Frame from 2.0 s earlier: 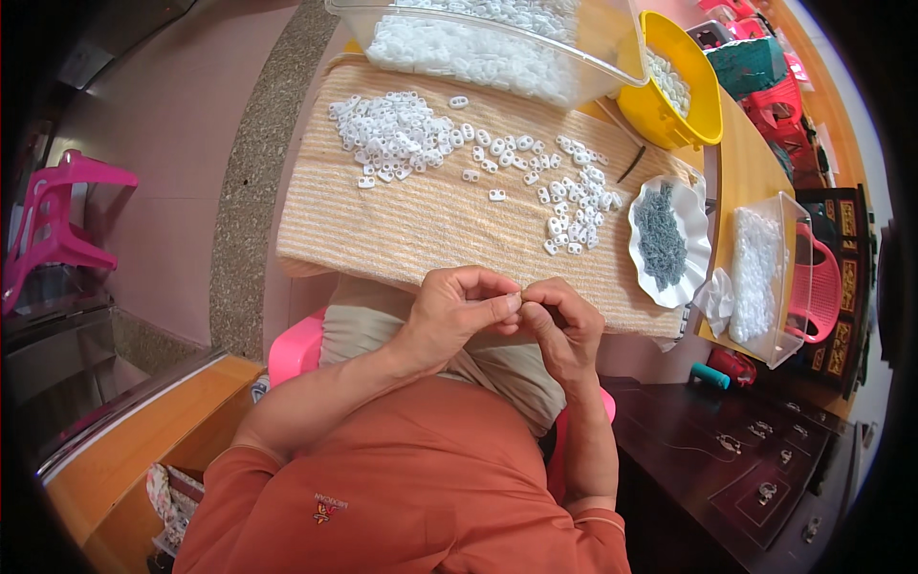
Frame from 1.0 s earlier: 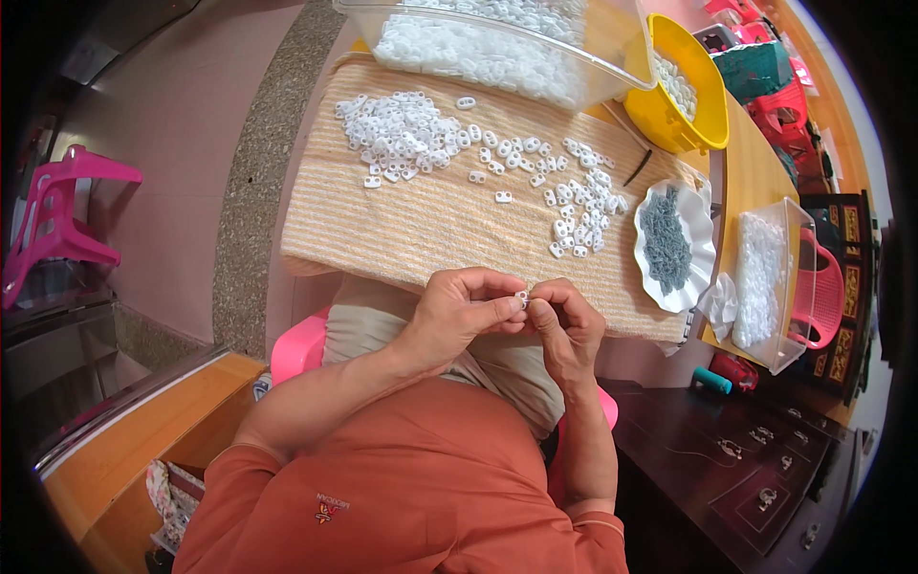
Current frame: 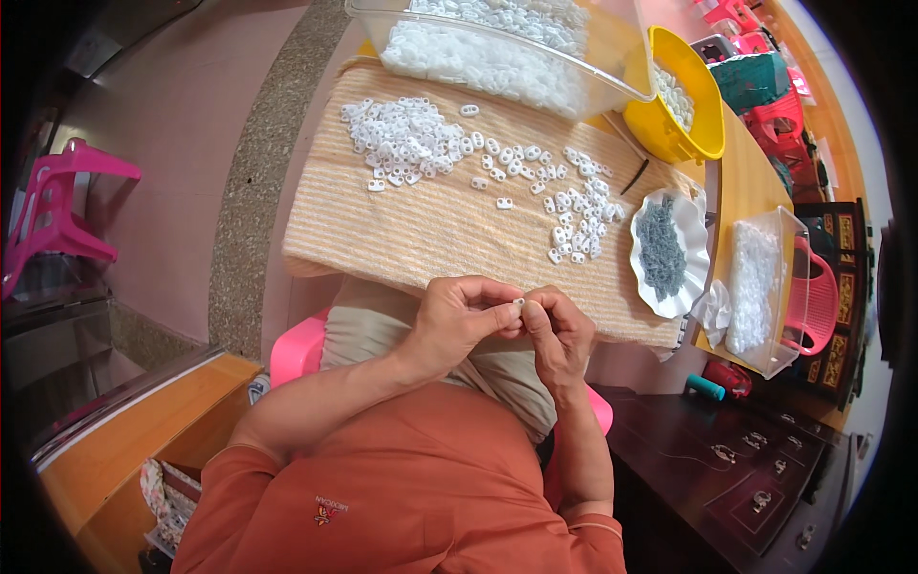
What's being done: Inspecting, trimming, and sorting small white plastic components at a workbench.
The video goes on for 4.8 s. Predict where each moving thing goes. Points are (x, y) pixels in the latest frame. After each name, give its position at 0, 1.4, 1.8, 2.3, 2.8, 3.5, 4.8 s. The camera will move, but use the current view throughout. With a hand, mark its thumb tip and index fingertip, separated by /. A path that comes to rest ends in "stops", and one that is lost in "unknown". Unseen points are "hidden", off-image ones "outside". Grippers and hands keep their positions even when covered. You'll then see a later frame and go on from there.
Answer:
small white plastic cord-lock insert: (518, 304) (517, 294) (512, 286) (508, 281) stops
white two-hole plastic cord-lock shell: (556, 235) (560, 249) (549, 255) (535, 250) (540, 266) (520, 280) (538, 274)
left hand: (517, 311)/(520, 297) (512, 297)/(516, 284) (506, 290)/(509, 279) (502, 283)/(504, 273) stops
right hand: (529, 307)/(521, 310) (549, 246)/(558, 239) (538, 252)/(543, 246) (536, 257)/(534, 242) (536, 277)/(539, 251) (525, 290)/(522, 277) (538, 283)/(534, 267)

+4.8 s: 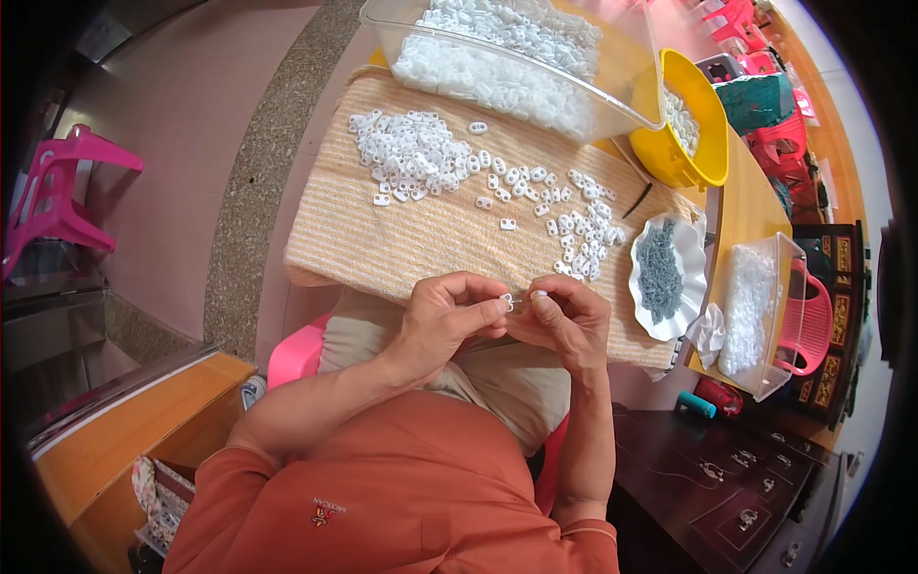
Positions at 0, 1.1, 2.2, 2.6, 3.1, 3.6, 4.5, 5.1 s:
small white plastic cord-lock insert: (506, 301) hidden (507, 303) (509, 304) (511, 304) (511, 311) (507, 315) (518, 330)
white two-hole plastic cord-lock shell: (538, 296) (529, 300) (520, 303) (520, 305) (521, 305) (521, 313) (513, 317) (524, 331)
right hand: (536, 303)/(534, 287) (525, 314)/(526, 286) (518, 317)/(521, 290) (517, 319)/(518, 290) (517, 323)/(518, 290) (514, 330)/(519, 295) (503, 334)/(505, 305) (524, 345)/(516, 311)

